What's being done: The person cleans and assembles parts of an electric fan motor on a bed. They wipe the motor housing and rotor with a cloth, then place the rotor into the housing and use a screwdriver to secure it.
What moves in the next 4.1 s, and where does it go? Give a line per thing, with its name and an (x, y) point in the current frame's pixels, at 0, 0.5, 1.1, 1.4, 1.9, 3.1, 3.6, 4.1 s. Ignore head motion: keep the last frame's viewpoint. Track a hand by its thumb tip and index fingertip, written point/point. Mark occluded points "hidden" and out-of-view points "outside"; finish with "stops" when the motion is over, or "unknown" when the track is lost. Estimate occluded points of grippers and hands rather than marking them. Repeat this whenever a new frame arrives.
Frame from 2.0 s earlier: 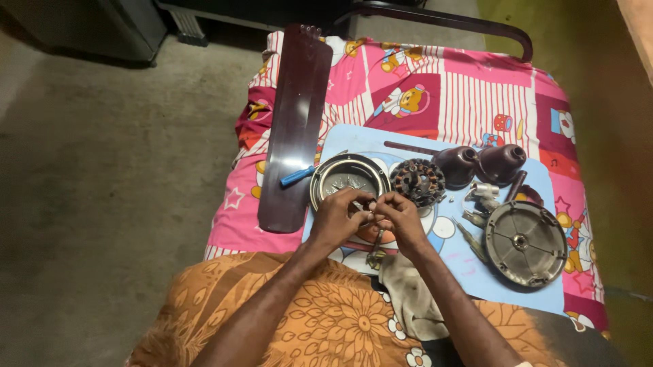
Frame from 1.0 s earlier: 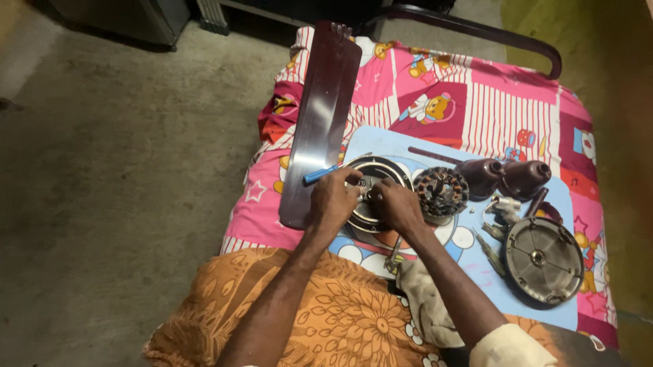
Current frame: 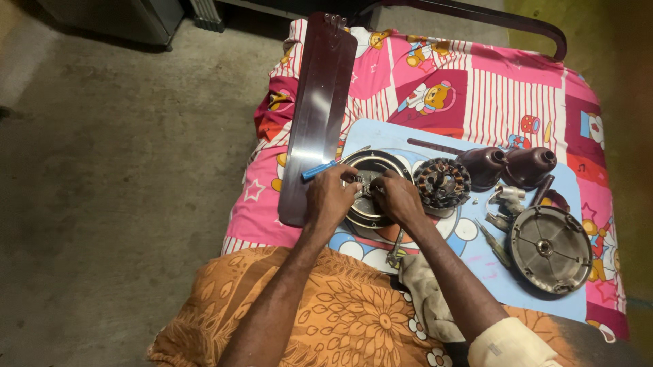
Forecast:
small metal bearing ring: (358, 179) (358, 182) (360, 185) (374, 187) (371, 187) (370, 186) (371, 187) (381, 187)
left hand: (360, 185)/(354, 172) (360, 187)/(355, 175) (362, 193)/(360, 178) (374, 192)/(376, 180) (370, 192)/(373, 180) (373, 195)/(371, 181) (379, 192)/(372, 161) (387, 186)/(377, 153)
right hand: (373, 193)/(373, 185) (372, 193)/(373, 186) (410, 181)/(407, 173) (441, 221)/(439, 213) (441, 221)/(439, 213) (439, 224)/(437, 211) (557, 216)/(559, 210) (521, 232)/(532, 235)

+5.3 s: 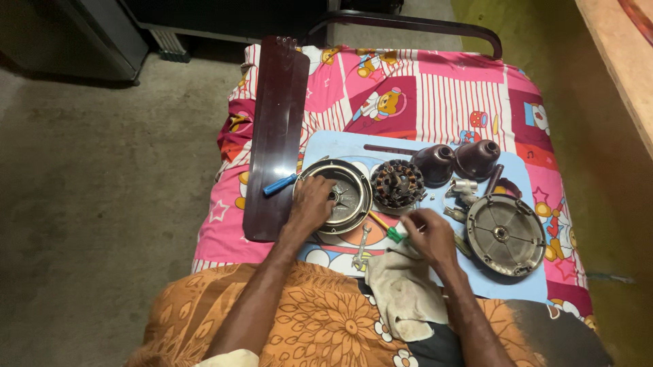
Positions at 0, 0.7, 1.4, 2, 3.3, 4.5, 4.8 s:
round motor stator with copper windings and shaft: (398, 185) (398, 187) (411, 196) (412, 199) (409, 199) (413, 194) (407, 193)
right hand: (403, 220)/(407, 217) (402, 183)/(403, 178) (417, 188)/(419, 187) (415, 201)/(420, 193) (415, 203)/(418, 195) (418, 199)/(422, 185) (423, 188)/(440, 171)

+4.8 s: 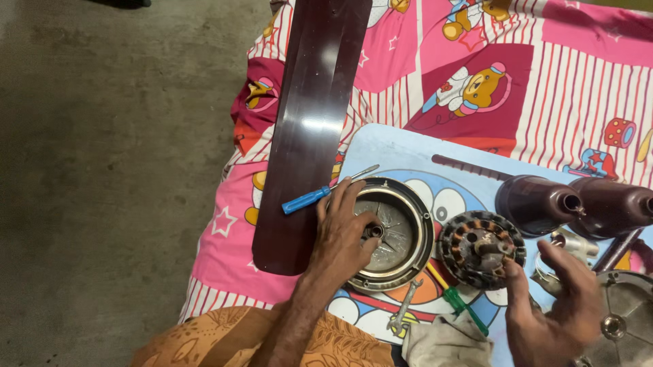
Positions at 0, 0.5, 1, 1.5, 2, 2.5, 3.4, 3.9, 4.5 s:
left hand: (377, 245)/(375, 227) (371, 243)/(375, 223) (369, 241)/(371, 223) (364, 233)/(368, 224) (361, 233)/(368, 224) (354, 231)/(370, 221) (370, 237)/(373, 222) (369, 238)/(369, 225) (384, 236)/(385, 208)
right hand: (509, 266)/(545, 252) (383, 247)/(378, 225) (379, 247)/(374, 226) (377, 246)/(376, 228) (376, 249)/(376, 226) (389, 255)/(390, 239) (424, 300)/(425, 287) (423, 296)/(424, 285) (453, 295)/(452, 283)

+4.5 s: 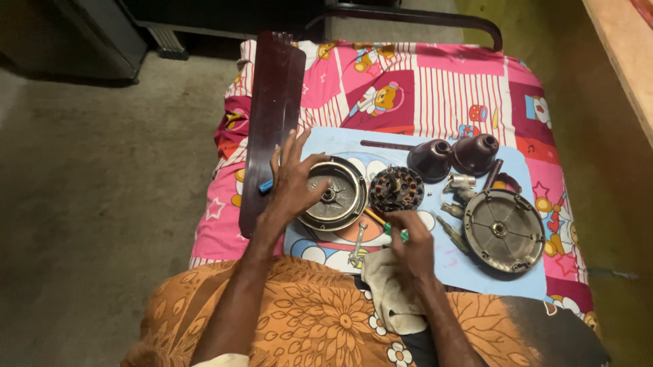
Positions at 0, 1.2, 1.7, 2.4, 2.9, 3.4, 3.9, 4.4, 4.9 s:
round motor stator with copper windings and shaft: (397, 191) (397, 191) (404, 189) (388, 198) (348, 245) (357, 262) (357, 260) (365, 263) (368, 263)
stained off-white cloth: (392, 291) (433, 240) (471, 227) (466, 220) (373, 253) (377, 288) (377, 284) (382, 282) (389, 272)
left hand: (329, 184)/(326, 162) (356, 239)/(359, 232) (394, 193)/(393, 186) (372, 211)/(366, 214) (336, 264)/(345, 254) (342, 267)/(350, 258) (342, 269)/(347, 265) (353, 266)/(351, 261) (348, 271)/(353, 250)
right hand: (388, 222)/(386, 214) (463, 224)/(458, 218) (508, 215)/(489, 202) (512, 214)/(486, 200) (387, 247)/(376, 234) (371, 258)/(375, 246) (375, 259)/(376, 257) (381, 257)/(381, 258) (385, 255)/(383, 258)

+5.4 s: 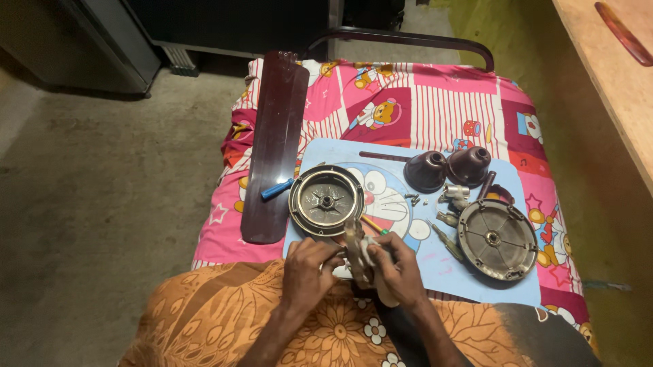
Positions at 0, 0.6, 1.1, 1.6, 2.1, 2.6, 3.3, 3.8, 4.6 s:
round motor stator with copper windings and shaft: (358, 254) (387, 212) (380, 194) (375, 189) (378, 206) (377, 200) (381, 201) (374, 194) (363, 167)
stained off-white cloth: (381, 273) (382, 262) (388, 232) (388, 217) (395, 249) (395, 231) (392, 241) (395, 215) (382, 195)
left hand: (334, 261)/(340, 249) (357, 213)/(367, 204) (365, 191)/(358, 189) (359, 184)/(357, 195) (366, 208)/(353, 203) (361, 200)/(357, 200) (361, 213)/(365, 198) (361, 199)/(368, 202) (363, 187)/(371, 198)
right hand: (373, 248)/(371, 248) (401, 215)/(393, 207) (394, 198)/(389, 194) (389, 192)/(390, 182) (390, 199)/(373, 202) (393, 194)/(383, 205) (395, 194)/(383, 211) (395, 184)/(404, 194) (397, 178)/(392, 172)

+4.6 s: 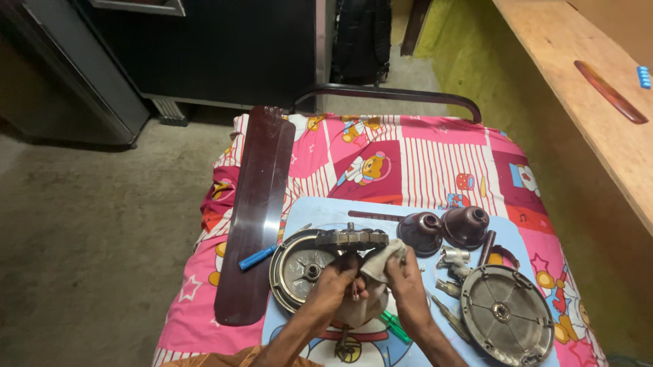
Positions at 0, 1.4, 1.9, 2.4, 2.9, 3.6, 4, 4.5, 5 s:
round motor stator with copper windings and shaft: (352, 241) (342, 255) (343, 262) (356, 274) (353, 282) (371, 302) (369, 302) (376, 287) (356, 282)
stained off-white cloth: (374, 274) (385, 252) (383, 259) (391, 269) (377, 278) (389, 275) (384, 276) (397, 267) (431, 275)
left hand: (353, 264)/(362, 276) (343, 264)/(331, 286) (362, 275)/(343, 295) (379, 310)/(377, 312) (380, 346)/(374, 330) (381, 329)/(385, 296) (377, 343)/(383, 320) (387, 332)/(377, 300) (364, 312)/(365, 298)
right hand: (390, 256)/(385, 247) (389, 257)/(383, 245) (389, 257)/(370, 251) (396, 260)/(385, 252) (383, 278)/(370, 265) (380, 290)/(376, 278) (371, 284)/(364, 276) (383, 268)/(383, 263) (439, 249)/(431, 246)

